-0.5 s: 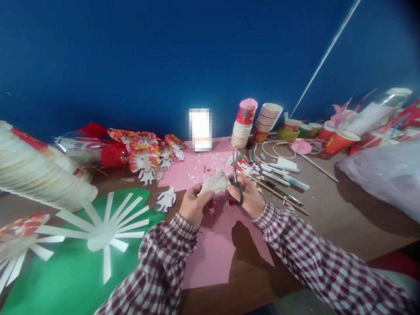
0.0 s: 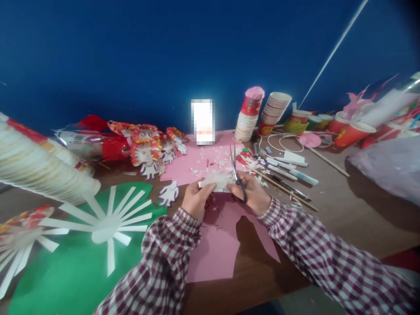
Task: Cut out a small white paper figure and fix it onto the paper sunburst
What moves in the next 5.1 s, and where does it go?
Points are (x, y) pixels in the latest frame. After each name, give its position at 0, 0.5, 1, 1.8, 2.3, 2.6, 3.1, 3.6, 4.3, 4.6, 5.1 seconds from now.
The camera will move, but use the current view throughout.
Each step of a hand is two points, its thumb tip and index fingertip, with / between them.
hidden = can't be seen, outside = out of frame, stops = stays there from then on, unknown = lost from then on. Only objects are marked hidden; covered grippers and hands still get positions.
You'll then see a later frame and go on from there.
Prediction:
small white paper figure: (217, 181) (222, 175) (220, 175) (187, 162) (211, 173) (220, 177) (204, 176) (207, 178) stops
black-handled scissors: (236, 176) (242, 175) (240, 176) (222, 195) (244, 172) (246, 171) (230, 187) (224, 194) stops
left hand: (217, 183)/(214, 183) (218, 182)/(214, 183) (216, 181)/(210, 182) (186, 169)/(181, 173) (213, 179)/(207, 176) (221, 184)/(216, 181) (213, 179)/(212, 179) stops
right hand: (228, 187)/(231, 184) (231, 180)/(237, 179) (228, 183)/(234, 183) (217, 205)/(217, 195) (232, 177)/(233, 170) (234, 175)/(236, 168) (221, 193)/(220, 182) (217, 202)/(219, 199) (215, 203)/(218, 202) (215, 204)/(213, 198) (215, 203)/(216, 201)

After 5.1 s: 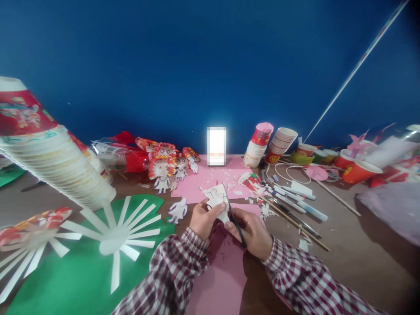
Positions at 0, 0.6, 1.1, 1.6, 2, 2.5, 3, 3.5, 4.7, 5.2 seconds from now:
small white paper figure: (219, 200) (218, 201) (214, 197) (220, 192) (229, 205) (233, 200) (232, 200) (211, 188) (220, 192) (221, 194)
black-handled scissors: (233, 218) (233, 218) (237, 211) (242, 206) (254, 203) (252, 204) (250, 205) (236, 214) (233, 218) (232, 218)
left hand: (225, 203)/(222, 200) (225, 203)/(222, 199) (223, 201)/(219, 200) (220, 199)/(215, 199) (229, 209)/(224, 206) (224, 201)/(223, 200) (227, 204)/(220, 203) (207, 191)/(203, 193) (219, 197)/(214, 200) (221, 198)/(215, 203)
right hand: (226, 226)/(226, 224) (226, 226)/(230, 228) (230, 218)/(229, 215) (234, 213)/(232, 205) (243, 206)/(244, 195) (240, 208)/(241, 195) (238, 209)/(239, 196) (230, 222)/(228, 209) (226, 229)/(224, 221) (226, 228)/(223, 218)

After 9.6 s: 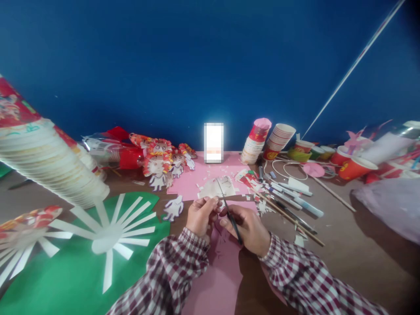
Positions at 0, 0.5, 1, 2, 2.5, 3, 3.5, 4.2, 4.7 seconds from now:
small white paper figure: (217, 189) (217, 189) (217, 190) (217, 190) (217, 190) (216, 190) (207, 187) (211, 189) (211, 190)
left hand: (219, 197)/(214, 205) (219, 197)/(218, 204) (220, 197)/(219, 204) (220, 197)/(220, 205) (220, 197)/(219, 206) (221, 198)/(219, 204) (214, 193)/(213, 195) stops

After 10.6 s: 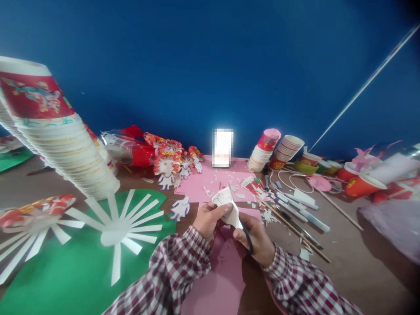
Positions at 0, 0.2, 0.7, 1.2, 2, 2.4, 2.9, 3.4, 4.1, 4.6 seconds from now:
small white paper figure: (226, 204) (226, 204) (227, 204) (227, 204) (228, 204) (223, 201) (225, 200) (236, 204) (236, 208) (234, 211)
black-handled scissors: (243, 230) (244, 230) (244, 227) (244, 228) (244, 230) (240, 219) (253, 210) (257, 211) (262, 204) (260, 206)
left hand: (233, 203)/(230, 206) (234, 204)/(231, 207) (233, 205)/(231, 207) (234, 205)/(232, 207) (234, 204)/(231, 208) (229, 200)/(226, 200) (230, 202)/(224, 200) (241, 211)/(237, 205) (236, 211)/(233, 207) (235, 211)/(230, 204)
right hand: (235, 232)/(223, 219) (235, 232)/(224, 219) (234, 230)/(223, 218) (233, 228)/(224, 221) (232, 228)/(227, 224) (234, 226)/(228, 222) (241, 216)/(239, 206) (247, 214)/(251, 217) (251, 208)/(250, 201) (249, 211)/(246, 202)

